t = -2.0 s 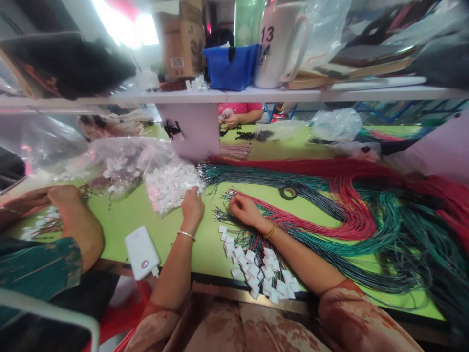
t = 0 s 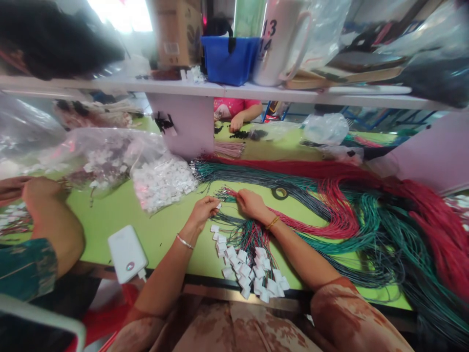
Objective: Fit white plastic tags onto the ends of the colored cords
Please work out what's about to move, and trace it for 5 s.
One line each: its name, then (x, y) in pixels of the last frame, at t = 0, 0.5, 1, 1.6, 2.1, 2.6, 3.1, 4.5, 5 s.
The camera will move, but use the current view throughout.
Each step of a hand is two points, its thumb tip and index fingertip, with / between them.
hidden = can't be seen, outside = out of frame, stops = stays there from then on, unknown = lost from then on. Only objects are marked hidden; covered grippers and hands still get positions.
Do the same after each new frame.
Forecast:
right hand: (238, 197)/(239, 200) (223, 194)/(225, 197) (228, 200)/(231, 206) (226, 202)/(229, 208) (226, 205)/(230, 210) (232, 196)/(233, 202) (243, 190)/(243, 192) (229, 200)/(232, 204) (229, 202)/(233, 207)

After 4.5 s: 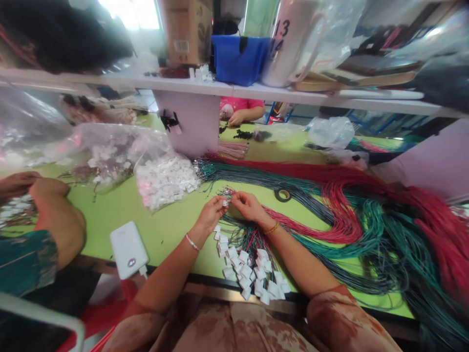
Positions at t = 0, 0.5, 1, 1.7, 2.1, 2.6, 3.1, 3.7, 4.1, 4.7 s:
white plastic tag: hidden hidden hidden hidden hidden (187, 184) (219, 200) (223, 203) (223, 204) (218, 202)
left hand: (226, 200)/(225, 201) (228, 201)/(228, 200) (229, 202)/(229, 201) (223, 205)/(226, 208) (193, 190)/(194, 190) (192, 187)/(191, 180) (220, 196)/(222, 196) (224, 196)/(224, 199) (225, 197)/(224, 201) (221, 198)/(220, 201)
right hand: (232, 200)/(234, 204) (231, 202)/(235, 207) (231, 204)/(235, 208) (228, 211)/(227, 213) (223, 207)/(224, 209) (223, 203)/(224, 205) (228, 201)/(230, 206) (227, 206)/(230, 209) (227, 204)/(230, 209) (239, 198)/(240, 201)

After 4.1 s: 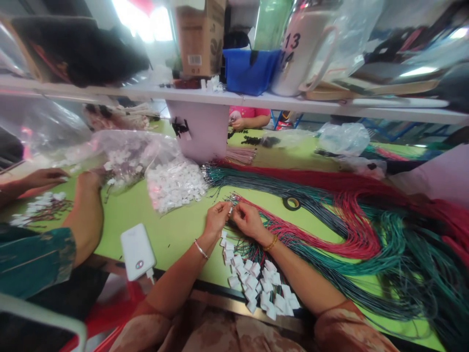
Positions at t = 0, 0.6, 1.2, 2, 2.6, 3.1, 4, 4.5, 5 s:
left hand: (232, 202)/(232, 206) (228, 203)/(227, 206) (229, 203)/(230, 204) (232, 203)/(233, 204) (235, 204)/(235, 205) (235, 206)/(235, 204) (235, 205)/(233, 207) (238, 207)/(237, 208) (275, 268)/(282, 261)
right hand: (235, 210)/(237, 215) (246, 204)/(247, 206) (237, 205)/(237, 207) (237, 212)/(239, 213) (243, 203)/(242, 207) (253, 197)/(255, 200) (242, 208)/(246, 213) (241, 213)/(243, 217) (242, 210)/(244, 213)

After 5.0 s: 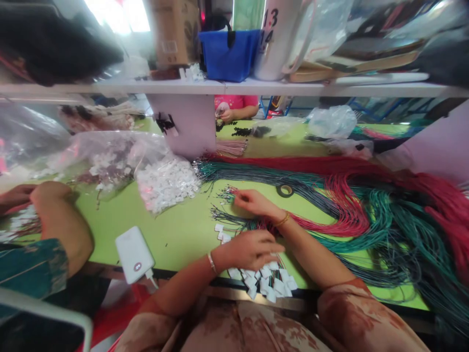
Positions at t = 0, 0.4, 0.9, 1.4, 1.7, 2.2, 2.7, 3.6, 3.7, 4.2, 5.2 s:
white plastic tag: hidden hidden hidden (218, 197) (222, 200) (226, 202) (223, 207) (225, 203) stops
left hand: (271, 257)/(277, 249) (227, 206)/(228, 206) (196, 195)/(195, 194) (219, 197)/(217, 193) (222, 198)/(221, 197) (227, 201)/(225, 200) (225, 206)/(223, 205) (227, 201)/(224, 201) (226, 201)/(224, 200) (229, 202)/(226, 202) (230, 201)/(228, 202)
right hand: (235, 203)/(238, 206) (232, 216)/(232, 218) (233, 210)/(233, 213) (230, 205)/(230, 206) (233, 205)/(233, 207) (231, 206)/(233, 208) (231, 204)/(232, 208) (233, 202)/(234, 203) (235, 204)/(235, 204) (233, 207)/(235, 209) (245, 188)/(245, 190)

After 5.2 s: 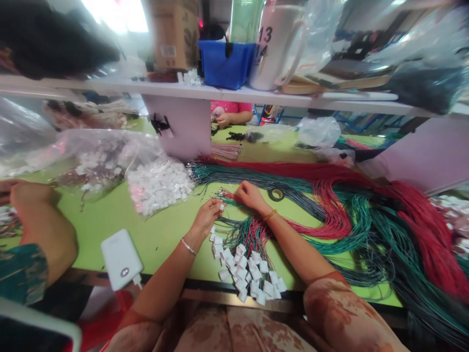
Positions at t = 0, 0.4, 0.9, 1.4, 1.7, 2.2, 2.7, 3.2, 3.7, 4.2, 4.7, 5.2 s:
white plastic tag: hidden hidden hidden hidden hidden hidden (192, 194) (206, 199) (211, 201) (216, 203) stops
left hand: (223, 204)/(221, 204) (223, 203)/(222, 204) (225, 204)/(223, 205) (228, 205)/(226, 206) (263, 259)/(271, 254) (190, 198)/(189, 197) (195, 194)/(195, 192) (207, 196)/(206, 197) (211, 198)/(211, 198) (217, 200)/(214, 203) (219, 202)/(215, 205) (221, 203)/(217, 205)
right hand: (239, 191)/(238, 193) (230, 206)/(231, 208) (231, 209)/(232, 211) (231, 209)/(234, 213) (225, 217)/(228, 217) (224, 216)/(226, 220) (226, 214)/(229, 219) (216, 206)/(218, 209) (220, 206)/(222, 210) (220, 206)/(224, 211) (229, 201)/(229, 206) (224, 205)/(226, 211)

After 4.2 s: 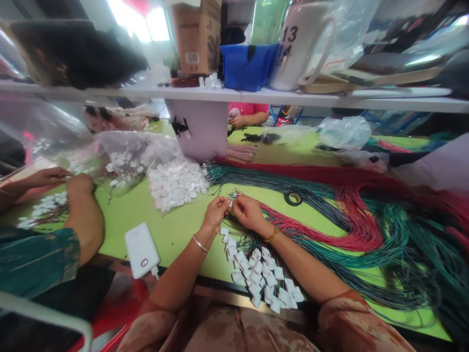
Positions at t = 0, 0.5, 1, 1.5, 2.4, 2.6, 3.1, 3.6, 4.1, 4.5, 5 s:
right hand: (235, 206)/(238, 212) (243, 203)/(243, 207) (238, 206)/(240, 212) (253, 201)/(253, 204) (242, 209)/(242, 210) (240, 209)/(241, 211) (240, 210)/(240, 212) (252, 198)/(253, 200) (250, 192)/(250, 194) (246, 188)/(245, 189) (242, 205)/(243, 206)

